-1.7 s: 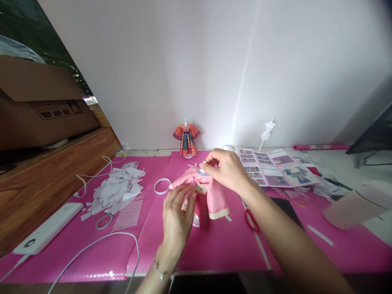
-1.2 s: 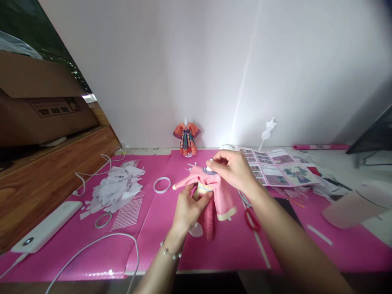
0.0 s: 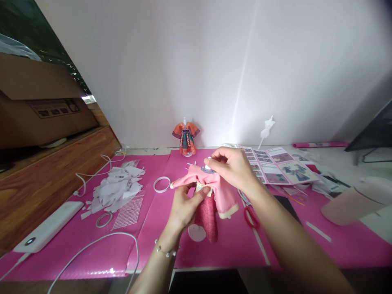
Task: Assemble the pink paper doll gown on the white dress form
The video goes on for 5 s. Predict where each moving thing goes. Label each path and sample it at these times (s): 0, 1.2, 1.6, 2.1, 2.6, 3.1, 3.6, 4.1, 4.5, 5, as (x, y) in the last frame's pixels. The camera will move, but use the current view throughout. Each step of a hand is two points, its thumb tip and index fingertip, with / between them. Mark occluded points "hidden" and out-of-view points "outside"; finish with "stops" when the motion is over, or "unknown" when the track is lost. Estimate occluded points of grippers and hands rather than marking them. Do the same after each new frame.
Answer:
pink doll gown on white dress form: (206, 193) (207, 193) (207, 193) (202, 183) (205, 183) (204, 183) (199, 183) stops
left hand: (209, 187)/(207, 187) (211, 192)/(209, 187) (212, 188)/(207, 182) (206, 179)/(202, 178) (209, 179)/(205, 179) (208, 179)/(205, 178) (204, 172)/(199, 173) (207, 175)/(203, 173) stops
right hand: (207, 161)/(210, 166) (209, 162)/(211, 168) (208, 161)/(212, 166) (217, 184)/(223, 175) (217, 176)/(220, 181) (217, 176)/(220, 182) (218, 182)/(221, 179) (216, 179)/(220, 186) (217, 176)/(220, 185) (219, 182)/(223, 189)

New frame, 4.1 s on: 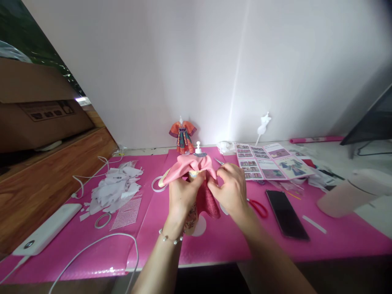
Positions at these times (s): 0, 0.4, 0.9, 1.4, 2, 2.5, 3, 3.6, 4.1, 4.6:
left hand: (202, 172)/(198, 171) (204, 173)/(199, 170) (203, 172)/(198, 172) (202, 170)/(197, 169) (205, 172)/(200, 171) (206, 178)/(201, 172) (180, 188)/(181, 187) (180, 180)/(176, 183) (192, 171)/(187, 170) (192, 172)/(194, 170)
right hand: (212, 176)/(216, 183) (213, 173)/(216, 182) (216, 179)/(219, 186) (218, 181)/(219, 187) (226, 188)/(227, 180) (219, 172)/(218, 165) (201, 158)/(201, 157) (201, 156)/(202, 158) stops

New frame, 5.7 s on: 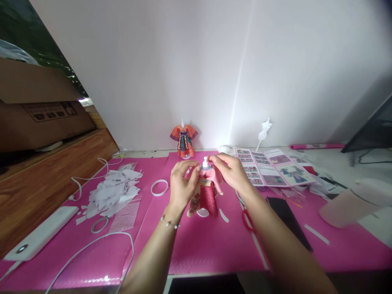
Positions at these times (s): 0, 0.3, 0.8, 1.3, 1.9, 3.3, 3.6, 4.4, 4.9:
pink doll gown on white dress form: (205, 186) (205, 186) (204, 185) (204, 185) (204, 185) (204, 184) (203, 191) (202, 184) (201, 178)
left hand: (199, 167)/(200, 166) (198, 165)/(201, 168) (185, 177)/(185, 175) (183, 228)/(184, 219) (186, 226)/(182, 216) (187, 228)/(183, 216) (188, 228)/(183, 216) stops
right hand: (212, 158)/(207, 160) (210, 167)/(205, 164) (226, 169)/(222, 166) (227, 235)/(222, 235) (224, 232)/(221, 222) (217, 217)/(219, 210) (230, 208)/(228, 208) (198, 149)/(202, 153) (200, 148)/(198, 152)

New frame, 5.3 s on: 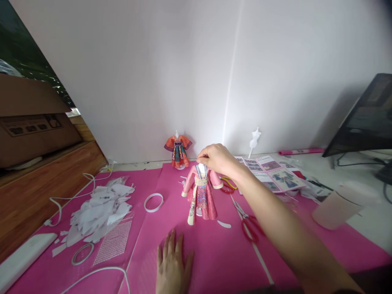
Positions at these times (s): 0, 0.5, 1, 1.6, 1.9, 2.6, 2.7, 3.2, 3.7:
left hand: (184, 250)/(181, 235) (185, 251)/(181, 235) (186, 231)/(187, 224) (193, 211)/(194, 210) (193, 207)/(195, 207) (196, 206)/(198, 210) (196, 205)/(197, 209) (193, 206)/(193, 208) (194, 219)/(191, 218)
right hand: (200, 160)/(198, 164) (198, 167)/(198, 163) (220, 204)/(222, 211) (219, 207)/(218, 211) (221, 206)/(217, 210) (216, 206)/(214, 214) (216, 207)/(215, 214) (218, 210)/(214, 203) (282, 194)/(286, 193)

